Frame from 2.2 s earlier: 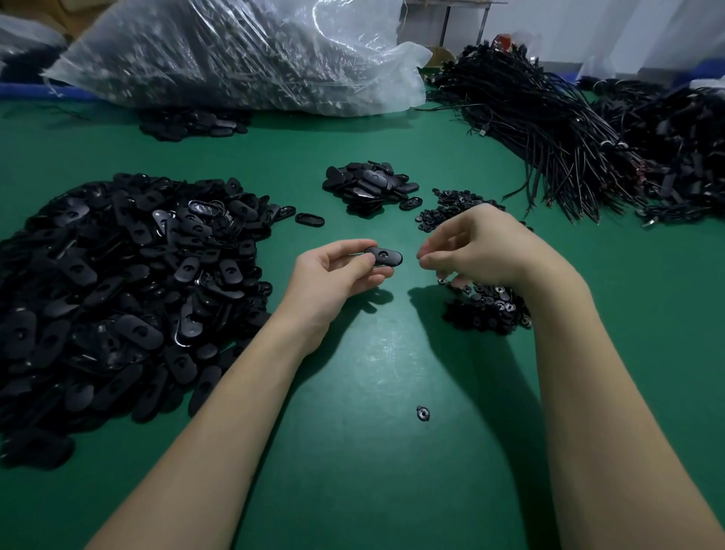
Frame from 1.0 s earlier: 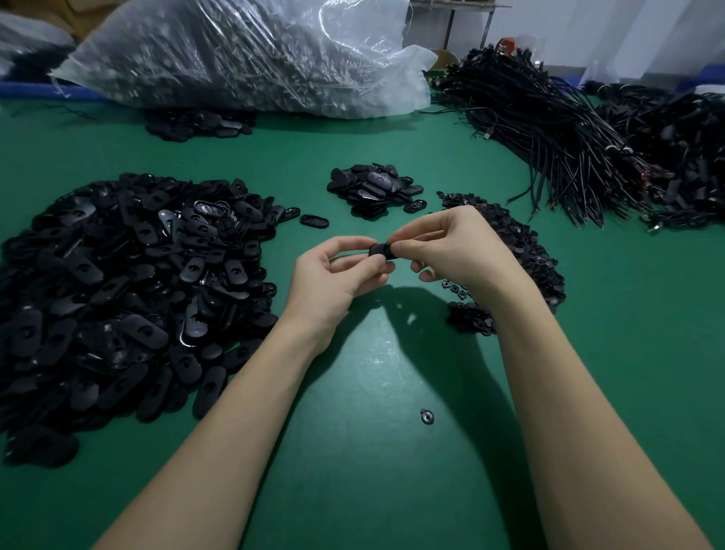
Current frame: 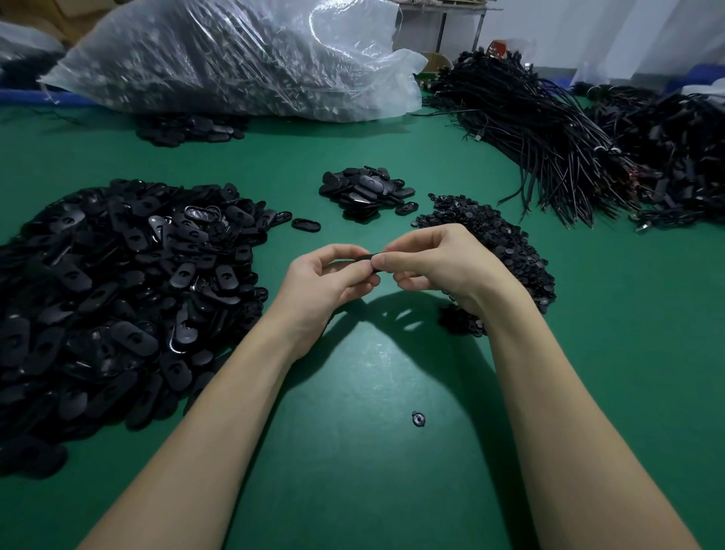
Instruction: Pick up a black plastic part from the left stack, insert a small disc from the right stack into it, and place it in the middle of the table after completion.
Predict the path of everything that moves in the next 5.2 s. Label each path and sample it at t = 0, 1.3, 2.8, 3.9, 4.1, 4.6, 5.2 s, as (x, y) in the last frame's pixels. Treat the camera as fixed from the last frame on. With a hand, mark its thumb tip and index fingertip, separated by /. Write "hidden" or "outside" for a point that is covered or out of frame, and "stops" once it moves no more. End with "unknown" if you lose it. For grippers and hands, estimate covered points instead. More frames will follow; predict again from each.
black oval plastic part: hidden hidden hidden (263, 245) (296, 228) (369, 248) (366, 248)
left hand: (370, 265)/(369, 257) (365, 267)/(366, 260) (361, 251)/(362, 253) (310, 266)/(316, 258) (343, 254)/(358, 246) (355, 256)/(362, 241) (345, 251)/(359, 246)
right hand: (373, 264)/(382, 262) (374, 268)/(381, 265) (348, 235)/(353, 250) (271, 238)/(255, 236) (308, 220)/(294, 218) (426, 242)/(418, 244) (437, 275)/(434, 276)

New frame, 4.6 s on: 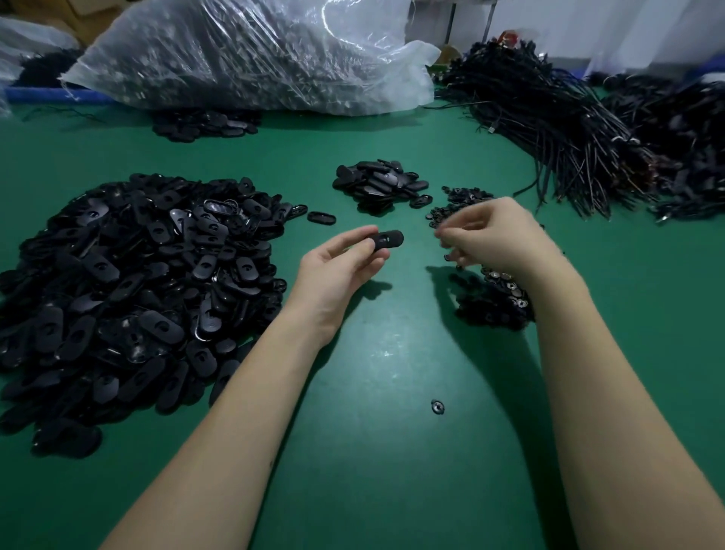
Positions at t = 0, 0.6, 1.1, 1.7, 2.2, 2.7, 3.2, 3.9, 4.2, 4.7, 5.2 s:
black oval plastic part: (386, 239) (383, 240) (371, 236) (382, 240) (385, 233) (386, 233) (385, 239) (388, 247) (386, 252) (386, 251) (382, 204)
small black disc: hidden hidden (417, 238) (399, 235) (401, 228) (396, 230) hidden hidden hidden hidden hidden
left hand: (372, 248)/(378, 233) (362, 243)/(376, 238) (375, 244)/(372, 237) (369, 233)/(377, 233) (373, 235)/(376, 234) (379, 241)/(379, 233) (381, 246)/(380, 239) (384, 255)/(389, 247) (386, 258)/(392, 253) (386, 257)/(389, 253) (369, 240)/(365, 234)
right hand: (442, 234)/(434, 236) (453, 267)/(450, 268) (421, 241)/(418, 238) (401, 239)/(400, 240) (403, 232)/(400, 225) (400, 230)/(397, 234) (393, 232)/(395, 234) (395, 252)/(396, 246) (398, 256)/(403, 253) (396, 259)/(402, 252) (389, 209)/(390, 197)

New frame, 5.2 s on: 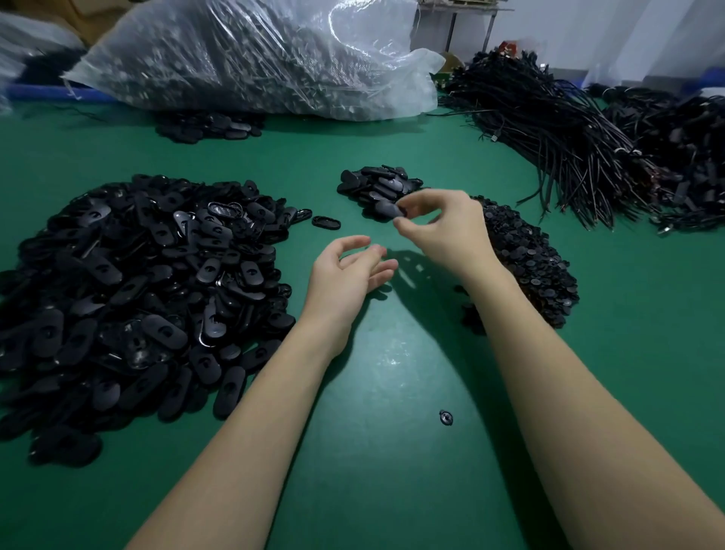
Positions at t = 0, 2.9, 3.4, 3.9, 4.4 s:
small black disc: hidden hidden hidden (465, 292) (427, 248)
left hand: (376, 246)/(371, 240) (393, 264)/(396, 242) (392, 270)/(396, 249) (391, 269)/(395, 250) (400, 266)/(399, 250)
right hand: (396, 216)/(396, 203) (404, 244)/(399, 245) (455, 298)/(465, 292) (469, 283)/(465, 284) (431, 246)/(425, 250)

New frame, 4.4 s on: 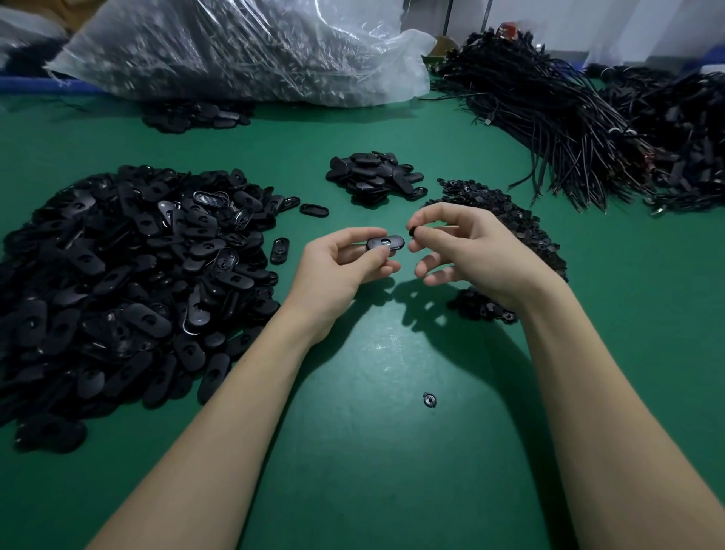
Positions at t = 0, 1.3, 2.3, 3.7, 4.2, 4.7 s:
small black disc: (412, 232) (392, 243) hidden hidden hidden hidden
left hand: (386, 251)/(385, 235) (392, 259)/(390, 238) (383, 254)/(388, 239) (381, 262)/(388, 252) (377, 251)/(374, 243) (376, 241)/(368, 235)
right hand: (417, 230)/(410, 234) (399, 238)/(397, 239) (395, 253)/(396, 246) (393, 260)/(397, 258) (393, 256)/(389, 241) (384, 253)/(378, 241)

